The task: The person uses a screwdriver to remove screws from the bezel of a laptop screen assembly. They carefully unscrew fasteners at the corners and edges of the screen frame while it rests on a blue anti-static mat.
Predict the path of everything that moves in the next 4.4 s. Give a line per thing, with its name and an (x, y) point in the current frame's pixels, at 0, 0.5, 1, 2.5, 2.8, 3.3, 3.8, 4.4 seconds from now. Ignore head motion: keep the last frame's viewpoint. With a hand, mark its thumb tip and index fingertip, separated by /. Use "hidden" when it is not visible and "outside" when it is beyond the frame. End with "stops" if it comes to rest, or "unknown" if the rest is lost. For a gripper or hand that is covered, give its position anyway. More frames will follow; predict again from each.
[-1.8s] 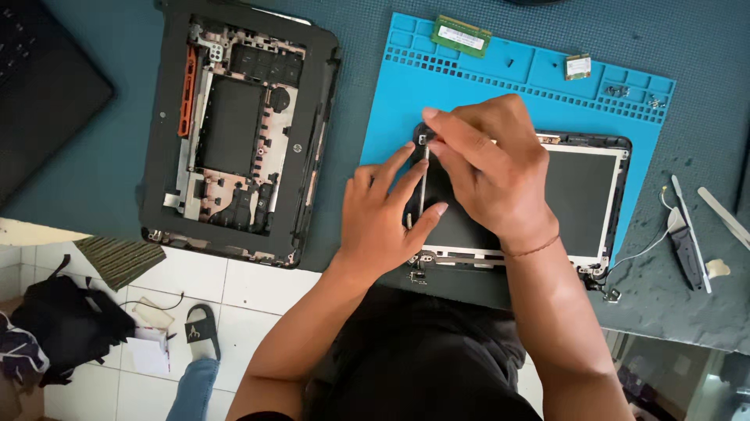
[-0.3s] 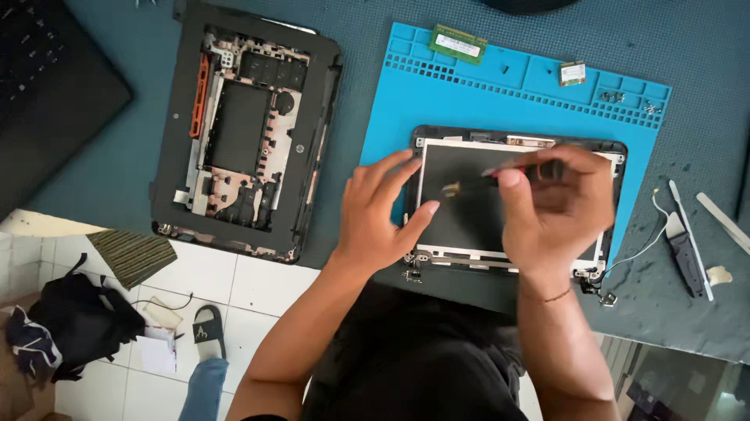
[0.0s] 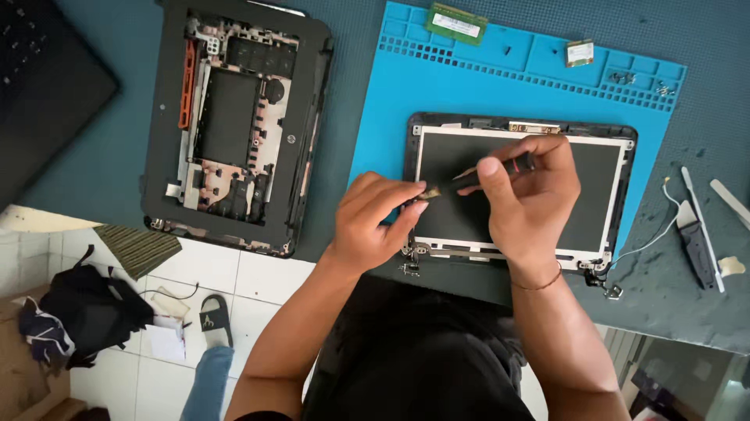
black and red screwdriver: (483, 175) (462, 178) (465, 178) (494, 175) (489, 176) (490, 175) (488, 178) (486, 180)
left hand: (420, 205)/(421, 191) (414, 202)/(419, 194) (417, 199)/(420, 191) (410, 204)/(414, 205) (403, 202)/(409, 202) (402, 195)/(410, 196) (398, 195)/(408, 194) (405, 203)/(410, 199)
right hand: (486, 160)/(511, 157) (461, 178)/(475, 164) (469, 172)/(480, 159) (515, 160)/(518, 150) (507, 166)/(514, 154) (512, 167)/(520, 153) (510, 173)/(519, 158) (494, 170)/(538, 148)

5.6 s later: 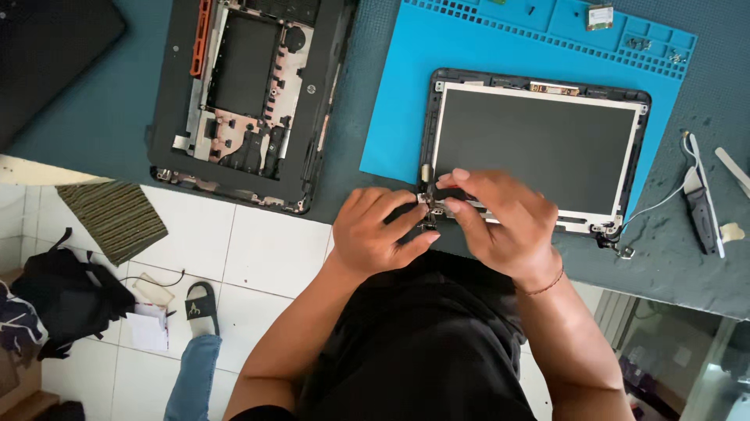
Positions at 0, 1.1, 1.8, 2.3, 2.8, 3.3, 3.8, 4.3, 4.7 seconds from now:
black and red screwdriver: (455, 194) (436, 199) (437, 200) (439, 200) (439, 197) stops
right hand: (447, 197)/(455, 168) (431, 207)/(417, 190) (440, 202)/(424, 196) (436, 204)/(423, 201) (435, 205)/(424, 206) (438, 208)/(427, 197) (442, 203)/(422, 190) (440, 200)/(416, 193) (444, 201)/(422, 198)

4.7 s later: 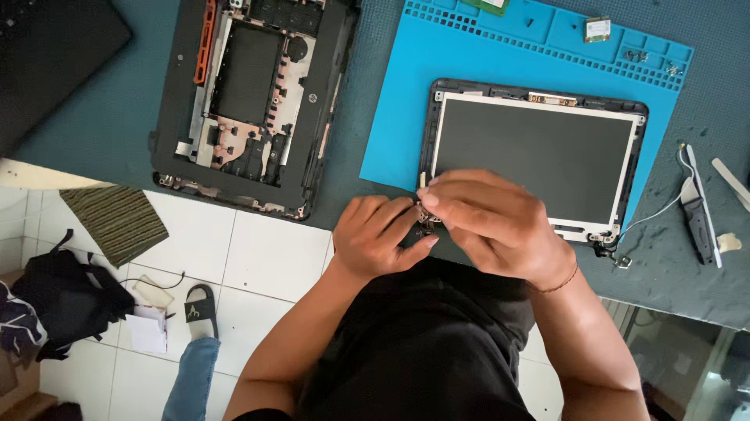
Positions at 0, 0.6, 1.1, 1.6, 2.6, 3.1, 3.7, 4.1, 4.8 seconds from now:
black and red screwdriver: (432, 203) (435, 207) (436, 207) (437, 207) (434, 201) (430, 202) (441, 198) (508, 160) (549, 150)
laptop screen assembly: (531, 160) (531, 160) (531, 160) (531, 160) (535, 162) (535, 163) (561, 153) stops
left hand: (439, 240)/(419, 213) (437, 240)/(422, 211) (438, 239)/(422, 209) (448, 245)/(420, 211) (440, 229)/(420, 205) (441, 229)/(421, 204) (442, 226)/(423, 200) (444, 230)/(426, 196) (476, 254)/(444, 185)
right hand: (442, 210)/(420, 208) (442, 210)/(426, 202) (440, 213)/(429, 204) (438, 215)/(431, 203) (445, 203)/(424, 193) (443, 203)/(422, 193) (443, 202)/(432, 180) (519, 168)/(566, 120) (565, 137)/(597, 120)

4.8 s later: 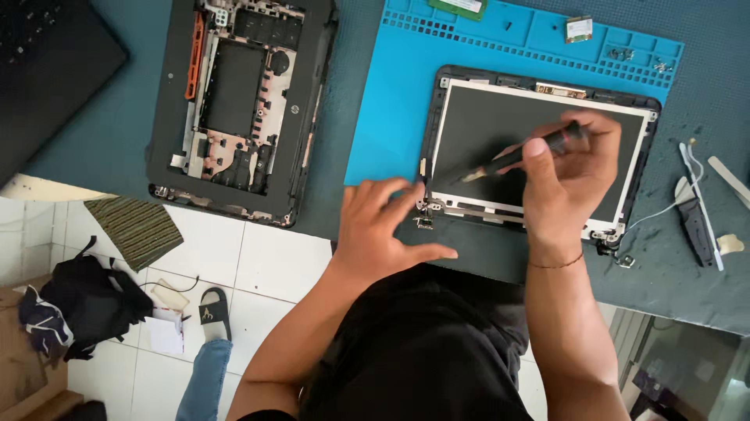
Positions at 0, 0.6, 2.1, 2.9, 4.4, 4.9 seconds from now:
black and red screwdriver: (521, 154) (488, 173) (497, 166) (489, 202) (489, 197) (466, 205)
left hand: (455, 258)/(423, 191) (431, 192)/(436, 185) (417, 182)/(422, 178) (439, 246)/(420, 192) (429, 235)/(426, 229) (424, 229)/(429, 229)
right hand: (534, 141)/(568, 123) (495, 167)/(524, 151) (524, 162)/(558, 120) (496, 210)/(525, 193) (501, 203)/(539, 168) (468, 216)/(491, 181)

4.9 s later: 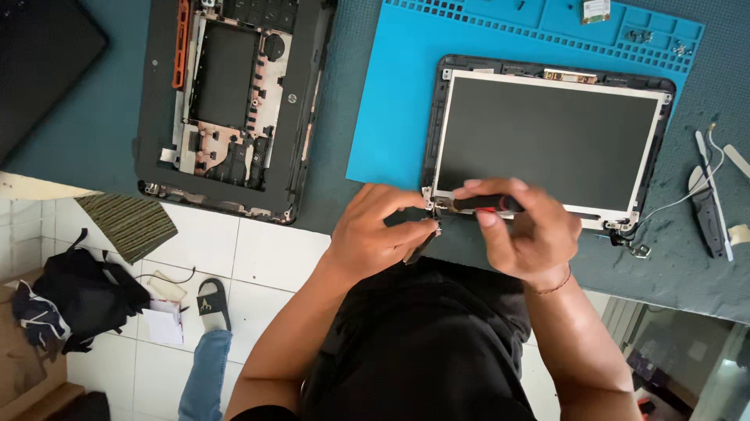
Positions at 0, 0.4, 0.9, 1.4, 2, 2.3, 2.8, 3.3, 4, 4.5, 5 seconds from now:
black and red screwdriver: (480, 203) (487, 206) (468, 211) (450, 213) stops
right hand: (482, 215)/(510, 179) (488, 213)/(514, 183) (473, 218)/(484, 189) (453, 222)/(439, 215) (463, 216)/(442, 203) (462, 216)/(438, 200) (475, 209)/(451, 202) (465, 204)/(445, 193) (456, 221)/(451, 219) (467, 214)/(455, 202) (472, 216)/(452, 200)

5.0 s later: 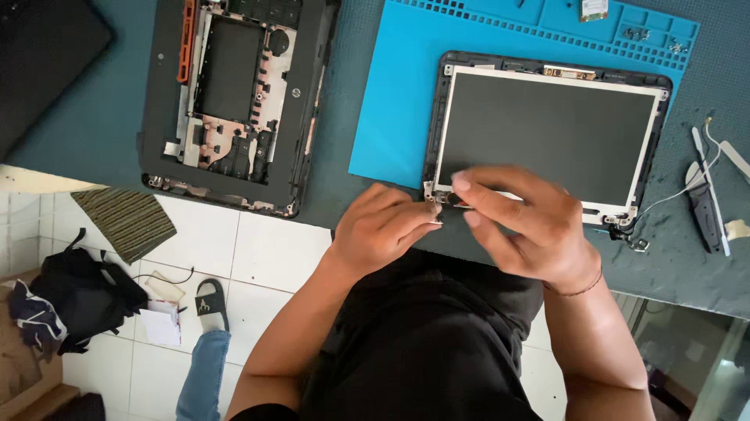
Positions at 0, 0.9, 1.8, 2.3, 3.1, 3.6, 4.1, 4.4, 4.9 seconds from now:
black and red screwdriver: (456, 199) (457, 199) (447, 199) (444, 200) (455, 201) (491, 170) (475, 185) (469, 190) (459, 175)
left hand: (440, 223)/(436, 215) (440, 223)/(437, 217) (441, 222)/(435, 218) (440, 221)/(436, 218) (432, 221)/(436, 223) (440, 203)/(423, 187) (420, 191)/(415, 183) (415, 192)/(420, 191) (380, 192)/(388, 187)
right hand: (474, 206)/(454, 189) (472, 204)/(463, 181) (452, 219)/(440, 212) (458, 214)/(433, 209) (461, 208)/(455, 194) (489, 163)/(526, 160) (460, 183)/(500, 179) (453, 193)/(483, 175) (456, 177)/(480, 161)

